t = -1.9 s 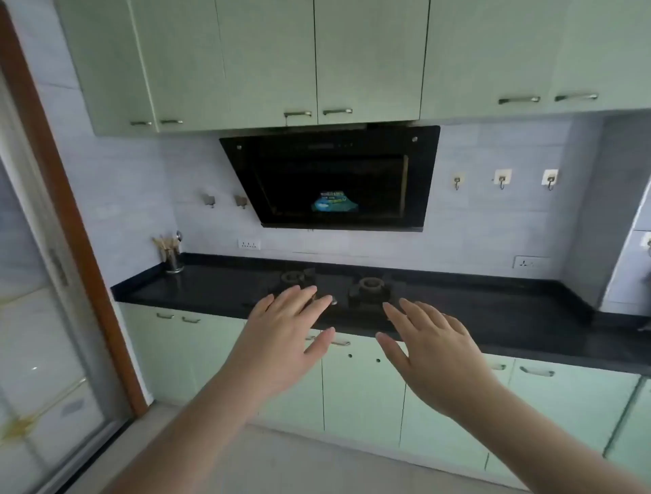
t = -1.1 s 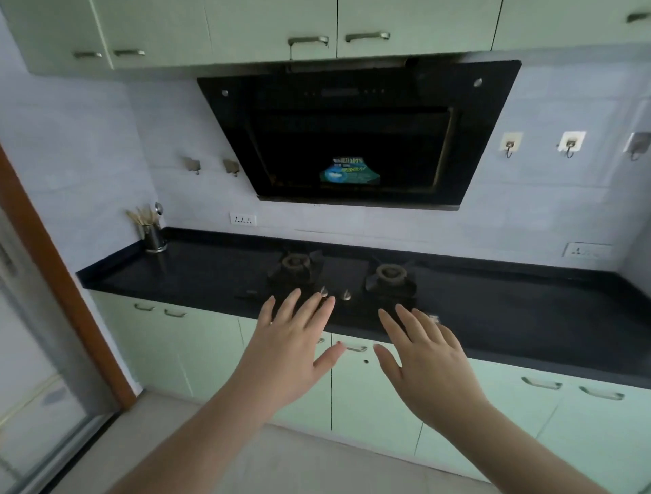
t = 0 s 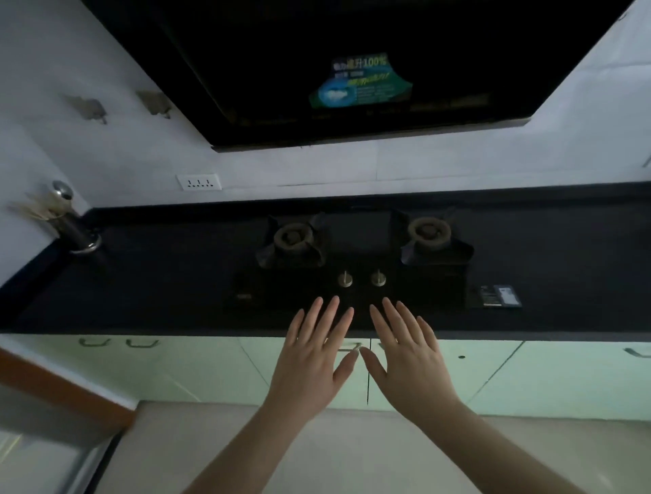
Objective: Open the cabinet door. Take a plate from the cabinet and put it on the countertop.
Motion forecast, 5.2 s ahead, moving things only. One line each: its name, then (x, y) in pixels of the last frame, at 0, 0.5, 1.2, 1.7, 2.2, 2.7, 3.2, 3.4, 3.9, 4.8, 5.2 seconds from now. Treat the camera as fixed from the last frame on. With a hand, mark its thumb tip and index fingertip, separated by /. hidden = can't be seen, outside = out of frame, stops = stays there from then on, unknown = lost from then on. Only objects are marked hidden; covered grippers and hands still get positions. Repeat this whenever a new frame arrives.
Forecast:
pale green cabinet door: (277, 369) (277, 369) (293, 366) (302, 373) (286, 396) (279, 395) (280, 404) (274, 416) (245, 419) (233, 412) (233, 412)
pale green cabinet door: (453, 372) (453, 372) (447, 371) (441, 379) (475, 417) (507, 434) (511, 425) (511, 425) (511, 425) (501, 430) (515, 437)
left hand: (356, 350)/(348, 311) (364, 370)/(354, 352) (363, 361)/(351, 342) (366, 389)/(349, 373) (330, 438)/(312, 449) (325, 453)/(324, 443) (314, 482)/(307, 460) outside/(279, 484) outside (284, 490)/(281, 469) outside/(349, 460)
right hand: (362, 346)/(373, 305) (385, 369)/(389, 343) (384, 361)/(391, 344) (387, 388)/(397, 379) (449, 471)/(468, 465) outside outside/(521, 474) outside/(473, 458) outside/(400, 449) outside outside

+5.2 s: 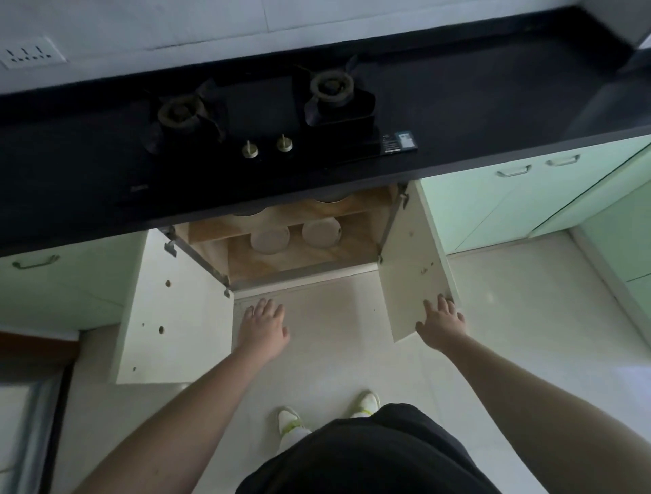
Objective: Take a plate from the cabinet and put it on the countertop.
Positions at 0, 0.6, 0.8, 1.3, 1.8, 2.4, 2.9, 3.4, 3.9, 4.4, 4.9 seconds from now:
pale green cabinet door: (417, 263) (432, 255) stops
white plate with cartoon print: (331, 199) (331, 199) (331, 199) (331, 199) (331, 199) (331, 199) (331, 199) (326, 194) (328, 193) (330, 195) (334, 218)
left hand: (286, 325)/(279, 302) (297, 317)/(288, 289) (279, 312)/(270, 286) (258, 292)/(254, 266) (307, 249)/(301, 228) (320, 226)/(315, 209) (316, 198)/(309, 180) (307, 176)/(299, 169) (305, 181)/(307, 186) (306, 191)/(310, 192) (304, 223)/(309, 223)
right hand: (418, 320)/(427, 299) (403, 299)/(411, 275) (376, 285)/(383, 258) (329, 268)/(339, 236) (341, 237)/(351, 214) (345, 211)/(353, 195) (349, 189)/(355, 174) (349, 176)/(352, 164) (355, 184)/(354, 185) (354, 190)/(362, 182) (366, 213)/(360, 213)

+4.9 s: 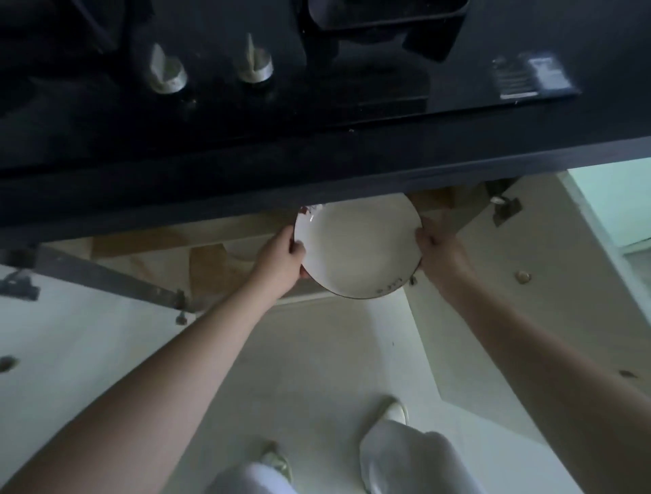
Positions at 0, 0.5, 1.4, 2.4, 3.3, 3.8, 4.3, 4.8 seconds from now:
white plate with cartoon print: (359, 242) (397, 378) hidden hidden hidden hidden outside outside
left hand: (296, 240)/(306, 241) (273, 384)/(295, 364) unknown
right hand: (418, 228)/(405, 225) (500, 344)/(467, 330) unknown

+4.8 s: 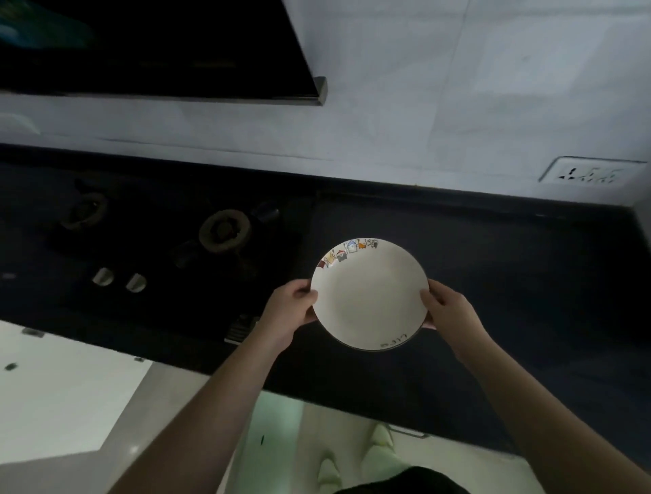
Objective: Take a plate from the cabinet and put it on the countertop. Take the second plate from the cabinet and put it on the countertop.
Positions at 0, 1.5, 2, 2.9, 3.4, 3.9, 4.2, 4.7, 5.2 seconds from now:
white plate with cartoon print: (369, 293) (367, 280) stops
left hand: (316, 294)/(315, 281) (324, 276)/(317, 267) (312, 308)/(306, 288) outside unknown
right hand: (422, 290)/(414, 279) (413, 274)/(412, 274) (390, 284)/(384, 280) outside outside outside outside outside outside

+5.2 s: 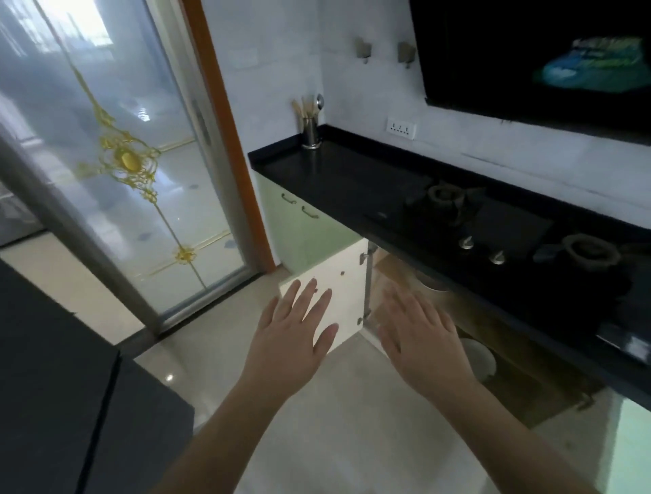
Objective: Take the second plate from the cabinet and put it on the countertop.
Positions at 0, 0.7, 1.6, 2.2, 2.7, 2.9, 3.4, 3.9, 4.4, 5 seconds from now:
white plate with cartoon print: (431, 281) (431, 281) (431, 281) (431, 281) (431, 281) (431, 281) (431, 281) (437, 274) (434, 275) (416, 298)
left hand: (333, 322)/(327, 290) (341, 224)/(349, 209) (380, 226)/(392, 213) (396, 278)/(401, 267) (413, 288)/(417, 274) (415, 288)/(420, 273) (423, 266)/(426, 255) (420, 263)/(420, 265) (415, 264)/(417, 261) (396, 282)/(401, 280)
right hand: (383, 320)/(384, 290) (375, 229)/(392, 209) (390, 231)/(412, 225) (404, 289)/(415, 279) (420, 295)/(433, 286) (427, 296)/(440, 286) (439, 279)/(450, 270) (457, 286)/(453, 292) (458, 285)/(452, 291) (442, 301)/(441, 303)

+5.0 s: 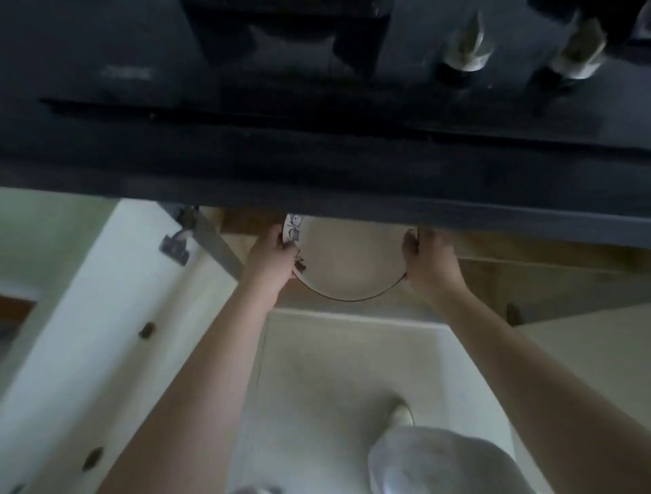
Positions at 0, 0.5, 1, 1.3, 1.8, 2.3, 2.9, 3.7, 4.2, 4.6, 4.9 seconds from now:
white plate with cartoon print: (351, 255) (391, 452) hidden hidden hidden hidden hidden hidden outside outside outside
left hand: (292, 243)/(300, 235) (280, 446)/(292, 419) unknown
right hand: (409, 234)/(405, 238) (494, 441)/(478, 415) unknown

